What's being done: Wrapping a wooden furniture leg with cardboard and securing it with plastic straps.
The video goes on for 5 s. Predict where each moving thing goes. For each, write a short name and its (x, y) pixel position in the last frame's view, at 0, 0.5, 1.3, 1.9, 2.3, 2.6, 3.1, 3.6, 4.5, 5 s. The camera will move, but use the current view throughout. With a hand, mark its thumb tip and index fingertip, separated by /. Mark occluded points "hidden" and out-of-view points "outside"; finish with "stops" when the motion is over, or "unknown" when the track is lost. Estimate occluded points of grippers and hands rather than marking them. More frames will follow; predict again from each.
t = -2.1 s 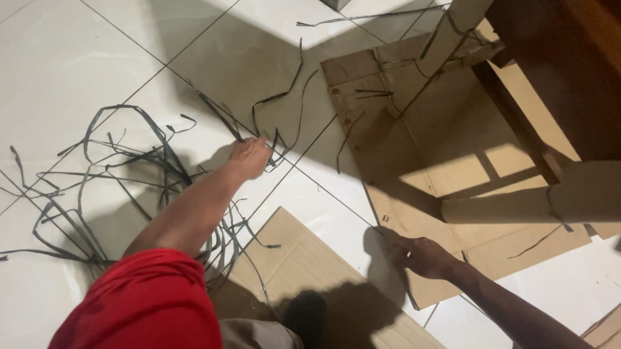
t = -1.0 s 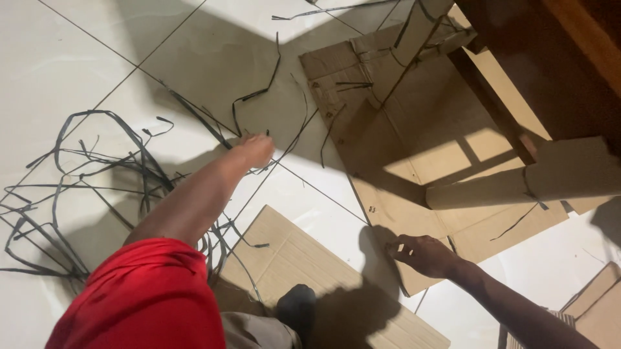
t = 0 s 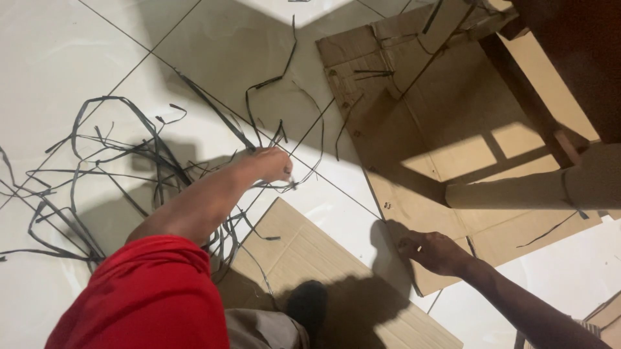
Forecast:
short black plastic strap: (287, 184) (365, 177) (457, 199) (483, 169) (479, 162) (469, 161) (461, 188) (460, 197) (465, 188) (471, 195)
long thin black plastic strap: (322, 141) (327, 123) stops
left hand: (287, 177)/(282, 177) (383, 144)/(373, 154) (443, 173)/(443, 171) (464, 153)/(478, 139) (457, 148)/(455, 148) (446, 155)/(440, 155) (451, 200)/(450, 200) (452, 202)/(453, 204) (451, 195)/(449, 194) (459, 196)/(459, 196)
right hand: (402, 251)/(406, 250) (404, 228)/(399, 218) (468, 217)/(461, 225) (504, 179)/(502, 179) (495, 180)/(501, 186) (520, 193)/(513, 196) (463, 219)/(459, 216) (448, 221)/(449, 224) (471, 197)/(464, 201) (487, 206)/(485, 207)

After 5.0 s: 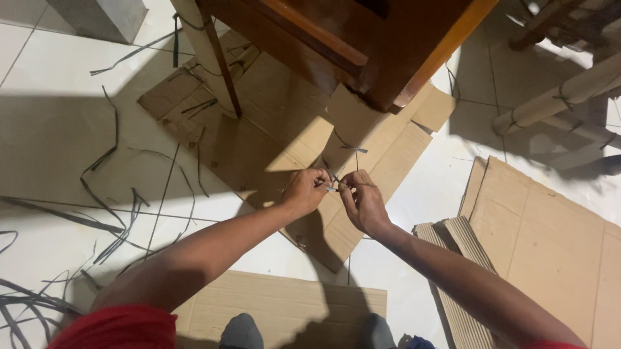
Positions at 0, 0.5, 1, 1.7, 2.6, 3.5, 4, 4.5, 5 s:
right hand: (343, 186)/(344, 187) (340, 185)/(341, 185) (340, 190)/(335, 178) (337, 181)/(339, 181) (336, 184)/(339, 176) (340, 191)/(337, 183) (348, 193)/(341, 184) (358, 182)/(355, 182) (355, 169)/(355, 172)

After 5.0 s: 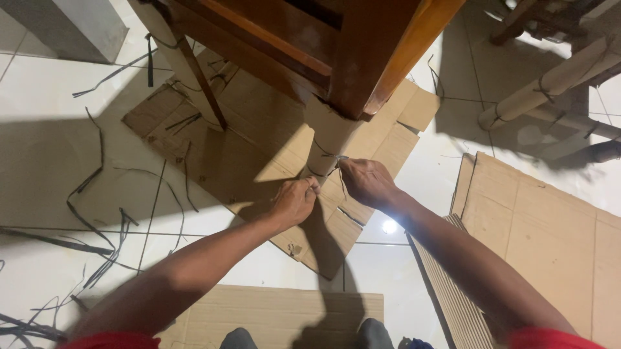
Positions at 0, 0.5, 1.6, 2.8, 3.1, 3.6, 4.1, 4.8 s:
left hand: (310, 191)/(317, 194) (305, 186)/(305, 192) (316, 186)/(321, 185) (304, 189)/(306, 191) (314, 194)/(313, 197) (312, 189)/(311, 193) (295, 183)/(298, 185) (300, 194)/(310, 195)
right hand: (344, 172)/(345, 175) (346, 177)/(343, 177) (351, 194)/(344, 194) (347, 167)/(341, 169) (347, 181)/(340, 183) (347, 187)/(343, 190) (347, 176)/(352, 180) (350, 189)/(334, 181)

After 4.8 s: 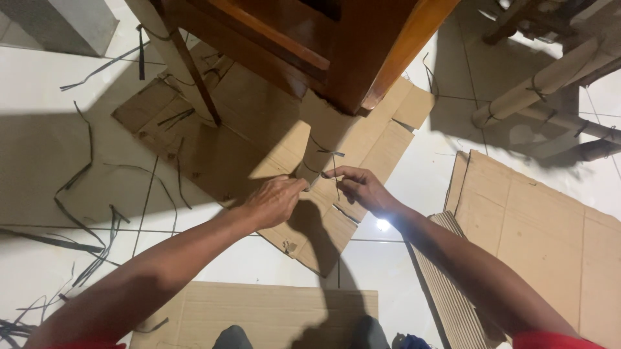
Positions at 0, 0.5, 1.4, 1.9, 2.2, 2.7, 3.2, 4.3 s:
left hand: (292, 190)/(303, 191) (304, 186)/(305, 192) (311, 177)/(313, 177) (313, 176)/(310, 176) (312, 176)/(310, 175) (312, 176)/(310, 172) (313, 177)/(309, 173) (312, 183)/(308, 184)
right hand: (342, 185)/(327, 177) (325, 185)/(321, 183) (325, 183)/(324, 181) (321, 180)/(328, 178) (321, 180)/(324, 179) stops

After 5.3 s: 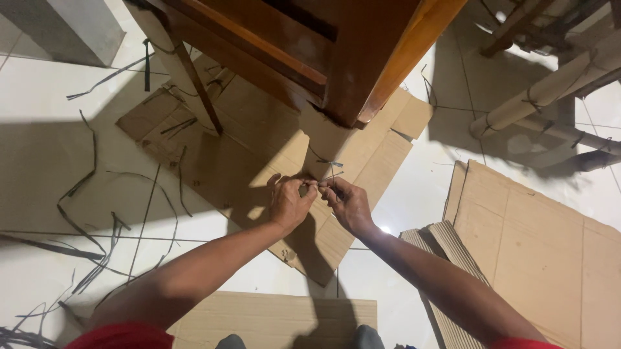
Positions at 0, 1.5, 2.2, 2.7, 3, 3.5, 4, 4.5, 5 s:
left hand: (315, 187)/(309, 189) (315, 186)/(305, 195) (314, 185)/(309, 189) (311, 189)/(306, 181) (301, 191)/(295, 180) (275, 228)/(277, 219) (206, 261)/(202, 253) (142, 334)/(135, 321) outside/(160, 340)
right hand: (323, 191)/(320, 186) (334, 191)/(339, 190) (333, 184)/(341, 187) (348, 187)/(353, 188) (346, 204)/(347, 202) (347, 230)/(347, 228) (317, 245)/(313, 243) (235, 255)/(238, 252) (199, 255)/(180, 248)

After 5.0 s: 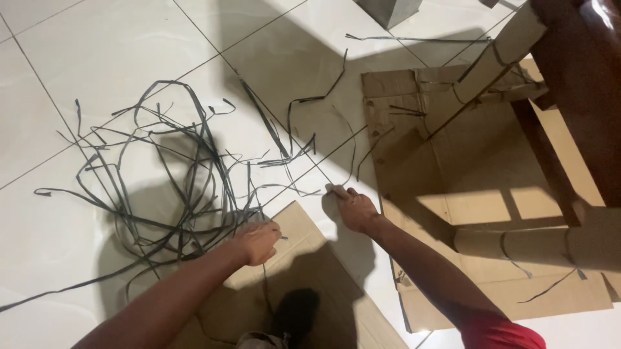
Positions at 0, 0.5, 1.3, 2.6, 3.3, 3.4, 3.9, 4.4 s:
long thin black plastic strap: (352, 160) (358, 188) (342, 264) (307, 209) (336, 203) (356, 211) (404, 247) (397, 208)
left hand: (276, 249)/(275, 238) (319, 225)/(327, 208) (281, 239)/(279, 230) (246, 199)/(245, 183) (329, 211)/(326, 200) (352, 211)/(365, 204) (414, 246)/(405, 248) (448, 212)/(446, 210)
right hand: (347, 209)/(337, 193) (356, 226)/(346, 220) (349, 224)/(347, 221) (281, 213)/(283, 210) (340, 198)/(338, 206) (358, 215)/(358, 222) (453, 289)/(450, 286) (526, 297)/(519, 298)

